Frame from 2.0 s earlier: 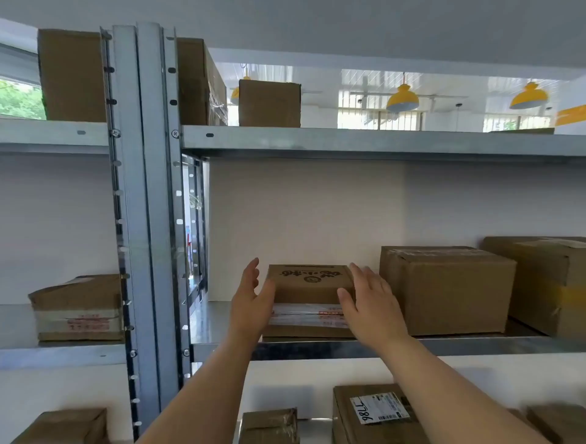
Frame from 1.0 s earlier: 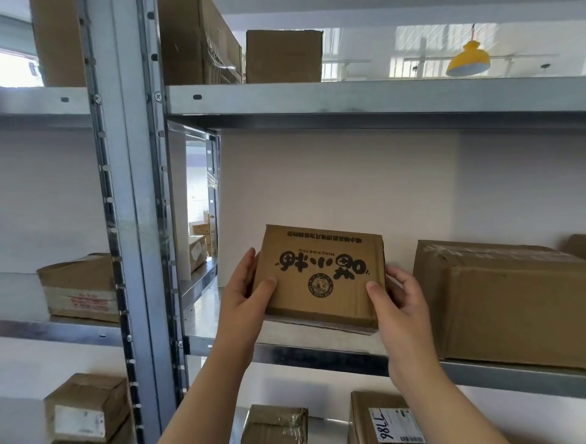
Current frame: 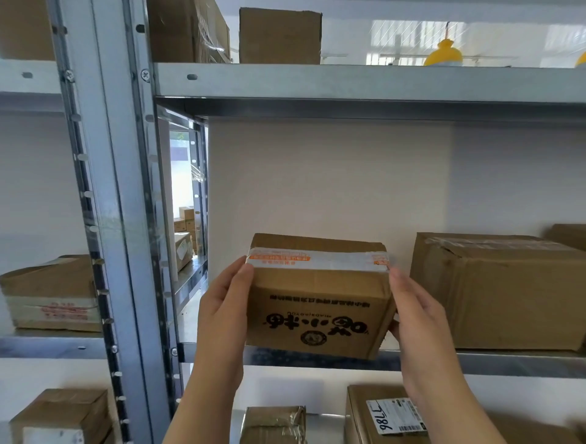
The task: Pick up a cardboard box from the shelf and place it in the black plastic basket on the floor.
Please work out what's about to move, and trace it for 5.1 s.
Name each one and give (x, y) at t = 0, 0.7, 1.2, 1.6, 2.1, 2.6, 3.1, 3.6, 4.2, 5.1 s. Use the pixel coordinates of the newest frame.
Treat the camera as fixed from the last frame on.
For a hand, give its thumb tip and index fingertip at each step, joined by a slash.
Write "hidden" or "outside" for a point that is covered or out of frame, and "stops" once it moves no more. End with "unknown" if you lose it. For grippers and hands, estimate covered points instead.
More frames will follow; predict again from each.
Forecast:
small cardboard box with printed logo: (320, 295) (313, 286) (315, 266) (311, 273) (315, 274) (325, 256) (305, 271) (317, 282) (275, 404) hidden
left hand: (243, 260)/(256, 254) (258, 276)/(244, 249) (251, 274)/(252, 279) (258, 276)/(245, 276) (249, 250)/(242, 249) (322, 298)/(274, 242) (286, 319)/(256, 252) (304, 339)/(258, 269) outside/(181, 433) unknown
right hand: (393, 269)/(373, 264) (388, 266)/(375, 269) (373, 283)/(373, 262) (381, 277)/(372, 275) (362, 287)/(366, 262) (362, 295)/(377, 282) (334, 322)/(339, 279) (356, 317)/(343, 273) (321, 416)/(300, 373) unknown

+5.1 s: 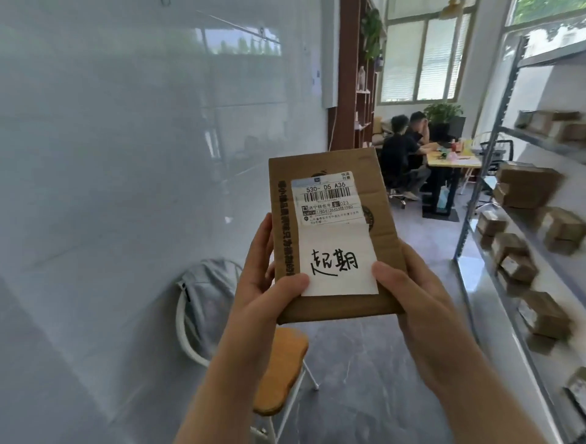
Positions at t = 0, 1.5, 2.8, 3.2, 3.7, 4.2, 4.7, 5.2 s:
small cardboard box with printed logo: (334, 235) outside outside outside outside outside outside outside
left hand: (312, 288)/(284, 219) outside outside outside outside outside outside outside
right hand: (376, 272)/(367, 233) outside outside outside outside outside outside outside

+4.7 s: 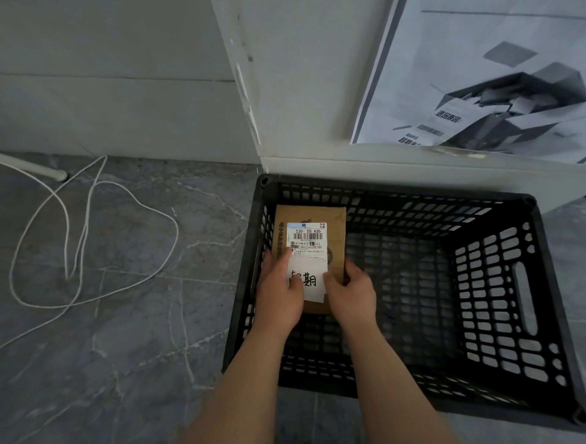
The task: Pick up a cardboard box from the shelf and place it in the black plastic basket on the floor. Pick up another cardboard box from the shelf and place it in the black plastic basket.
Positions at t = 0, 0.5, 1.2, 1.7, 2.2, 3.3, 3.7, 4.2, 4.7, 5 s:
left hand: (296, 273)/(288, 241) (307, 294)/(297, 250) (309, 293)/(295, 249) (321, 253)/(318, 223) (388, 188)/(388, 139) unknown
right hand: (326, 275)/(324, 266) (313, 285)/(349, 247) (319, 284)/(351, 249) (339, 257)/(345, 238) (425, 183)/(442, 135) unknown

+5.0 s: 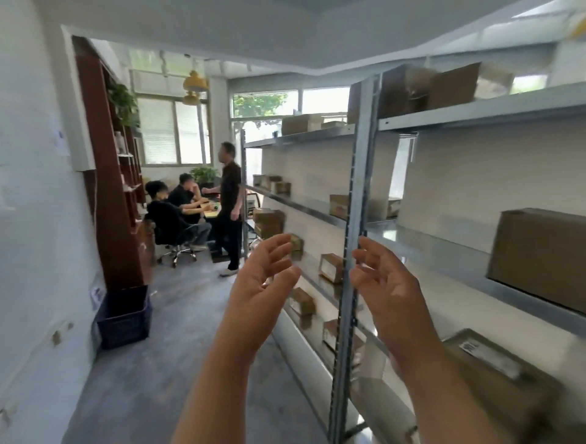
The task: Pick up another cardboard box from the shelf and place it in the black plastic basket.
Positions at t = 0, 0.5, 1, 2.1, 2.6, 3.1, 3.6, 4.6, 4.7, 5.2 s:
plain cardboard box with pink note: (542, 259) (542, 259) (542, 259) outside outside (575, 271) (580, 247) (571, 247) (564, 241) (567, 236)
left hand: (298, 270)/(296, 239) (562, 245)/(548, 214) (574, 231)/(577, 207) (502, 215)/(512, 197) (507, 207)/(526, 216) (498, 207)/(502, 214) (485, 228)/(500, 207) (490, 211)/(470, 198) (493, 208)/(473, 198) (534, 222)/(509, 193)
right hand: (351, 266)/(356, 235) outside outside outside outside outside outside outside outside outside

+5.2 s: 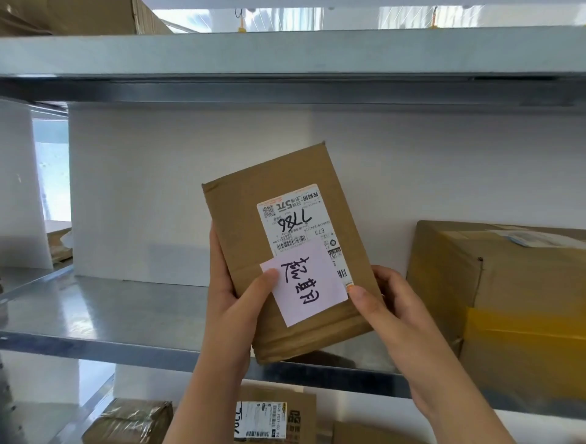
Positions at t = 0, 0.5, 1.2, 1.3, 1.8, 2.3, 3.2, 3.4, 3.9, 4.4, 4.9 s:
plain cardboard box with pink note: (293, 254) (268, 259) (234, 265) (222, 279) outside hidden hidden hidden hidden hidden hidden
left hand: (278, 268)/(232, 219) (222, 262)/(199, 227) (210, 283)/(160, 245) (198, 303)/(141, 258) outside unknown
right hand: (354, 291)/(352, 263) (284, 312)/(309, 250) (278, 302)/(285, 254) (273, 314)/(277, 263) outside/(134, 387) unknown

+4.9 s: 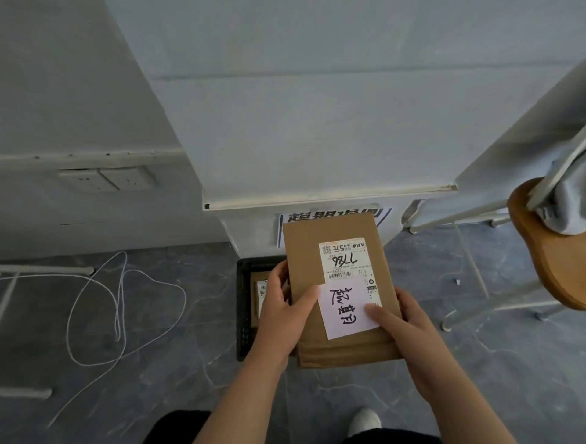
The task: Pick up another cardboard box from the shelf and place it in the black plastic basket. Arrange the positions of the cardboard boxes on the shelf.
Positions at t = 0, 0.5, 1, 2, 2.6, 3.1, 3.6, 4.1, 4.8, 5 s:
plain cardboard box with pink note: (342, 289) (317, 300) (315, 305) (309, 298) (308, 298) (308, 299) (314, 303) (314, 303) (314, 303) hidden
left hand: (319, 284)/(293, 258) (302, 293)/(288, 279) (304, 298)/(291, 284) (299, 297)/(291, 286) (299, 296)/(287, 286) (299, 296)/(292, 283) (304, 284)/(303, 271) (335, 253)/(341, 226) unknown
right hand: (366, 308)/(373, 287) (330, 308)/(340, 297) (325, 313)/(333, 304) (320, 308)/(323, 299) (318, 306)/(322, 300) (319, 305)/(332, 288) (321, 286)/(325, 270) (367, 254)/(377, 229) unknown

